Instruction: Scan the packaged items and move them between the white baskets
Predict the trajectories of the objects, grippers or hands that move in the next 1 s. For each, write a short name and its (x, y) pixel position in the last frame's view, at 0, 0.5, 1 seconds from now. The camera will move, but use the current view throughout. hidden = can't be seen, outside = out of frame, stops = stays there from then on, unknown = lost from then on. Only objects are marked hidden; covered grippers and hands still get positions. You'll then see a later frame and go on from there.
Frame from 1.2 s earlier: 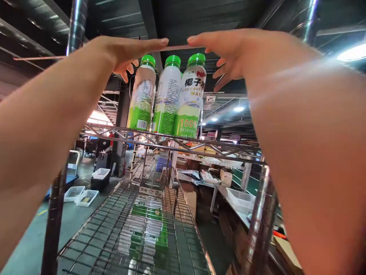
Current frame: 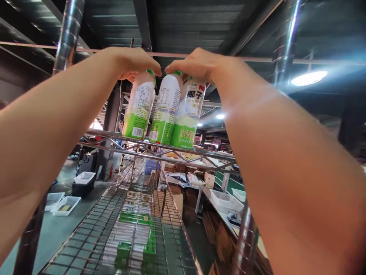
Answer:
green-capped coconut water bottle: (166, 108) (164, 108) (181, 105)
green-capped coconut water bottle: (189, 112) (190, 112) (215, 111)

